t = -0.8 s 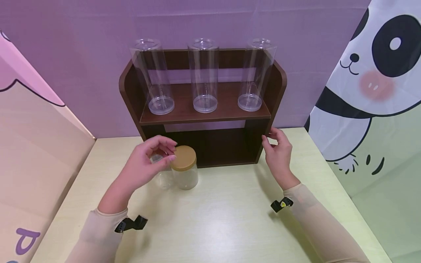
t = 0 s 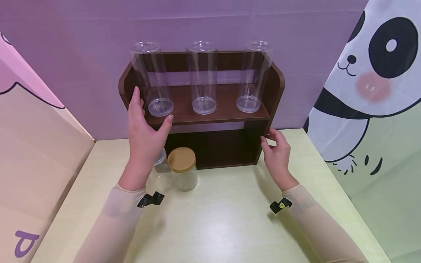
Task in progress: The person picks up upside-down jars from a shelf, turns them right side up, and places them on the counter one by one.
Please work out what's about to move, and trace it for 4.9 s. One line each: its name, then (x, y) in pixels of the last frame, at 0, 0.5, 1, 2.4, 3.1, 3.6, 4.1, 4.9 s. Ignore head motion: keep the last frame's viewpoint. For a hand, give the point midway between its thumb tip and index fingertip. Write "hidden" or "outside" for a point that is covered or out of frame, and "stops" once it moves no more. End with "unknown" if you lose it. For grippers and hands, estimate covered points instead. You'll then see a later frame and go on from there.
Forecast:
tall clear plastic jar: (153, 79) (153, 79) (156, 79) (181, 113) (209, 141) (218, 156) (219, 163) (222, 169)
left hand: (151, 102) (151, 89) (151, 89) (174, 125) (202, 151) (209, 164) (211, 171) (213, 177)
right hand: (256, 133) (257, 134) (256, 134) (257, 134) (256, 134) (256, 134) (258, 133) (219, 150)

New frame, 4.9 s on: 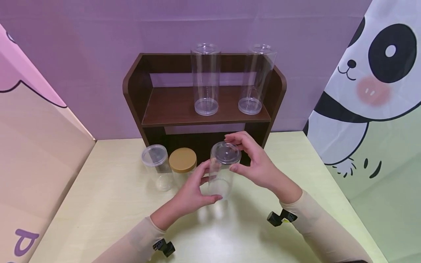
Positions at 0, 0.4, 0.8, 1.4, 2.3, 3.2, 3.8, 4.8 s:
tall clear plastic jar: (223, 170) (223, 172) (224, 173) (227, 171) (228, 164) (222, 159) (215, 158) (220, 169)
left hand: (214, 177) (215, 179) (215, 180) (216, 184) (201, 173) (189, 161) (188, 149) (216, 153)
right hand: (221, 151) (217, 155) (217, 156) (223, 154) (248, 149) (244, 154) (233, 168) (218, 178)

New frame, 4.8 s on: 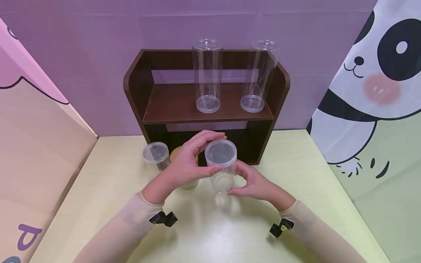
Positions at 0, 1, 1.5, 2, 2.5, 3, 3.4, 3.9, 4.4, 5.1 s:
tall clear plastic jar: (222, 167) (221, 167) (222, 165) (217, 159) (212, 156) (212, 161) stops
left hand: (217, 152) (210, 152) (186, 150) (162, 147) (156, 147) (152, 147) (152, 147) (152, 146) (152, 147) (149, 143)
right hand: (219, 177) (216, 177) (217, 176) (212, 169) (209, 168) (208, 170) (208, 173) (207, 173) (206, 171) (209, 173)

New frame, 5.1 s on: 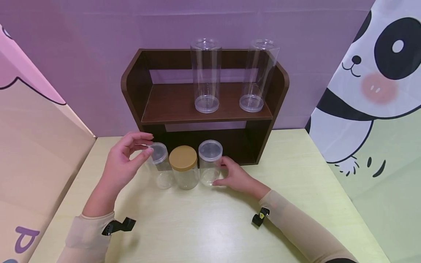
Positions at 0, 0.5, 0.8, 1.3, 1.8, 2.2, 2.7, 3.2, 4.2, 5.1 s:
tall clear plastic jar: (207, 76) (207, 76) (207, 76) (207, 76) (207, 76) (207, 76) (207, 76) (206, 76) (215, 87) (223, 129)
left hand: (148, 143) (131, 117) (131, 108) stops
right hand: (208, 174) (215, 171) (216, 171) (222, 165) (227, 140) (219, 114) (209, 93) (205, 86) (209, 100) (218, 139)

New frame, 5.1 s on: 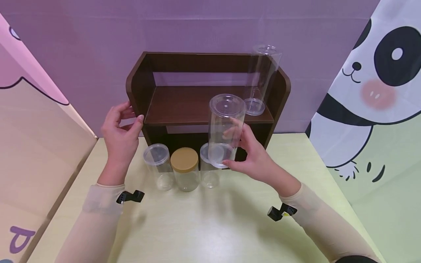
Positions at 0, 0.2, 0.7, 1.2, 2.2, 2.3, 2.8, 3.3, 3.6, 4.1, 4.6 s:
tall clear plastic jar: (225, 131) (226, 140) (221, 160) (220, 165) (210, 174) (210, 174) (209, 175) (215, 171) (214, 169) (212, 163) (212, 162)
left hand: (135, 109) (135, 110) (135, 110) (133, 110) (207, 158) (207, 159) (195, 160) (185, 165) (180, 166) (177, 163) (177, 162)
right hand: (220, 141) (220, 150) (217, 169) (216, 175) (207, 182) (207, 182) (217, 180) (227, 173) (230, 170) (234, 164) (236, 162)

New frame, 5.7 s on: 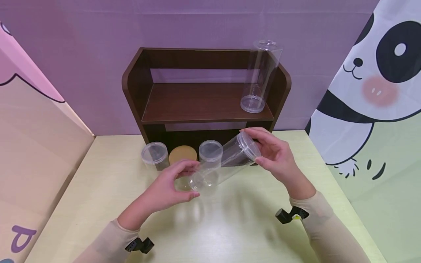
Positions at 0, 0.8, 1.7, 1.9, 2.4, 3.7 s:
tall clear plastic jar: (224, 162) (225, 175) (223, 179) (223, 179) (226, 177) (236, 155)
left hand: (194, 178) (210, 192) (211, 195) (212, 194) (212, 192) (203, 196)
right hand: (242, 144) (227, 156) (219, 162) (219, 162) (223, 161) (235, 141)

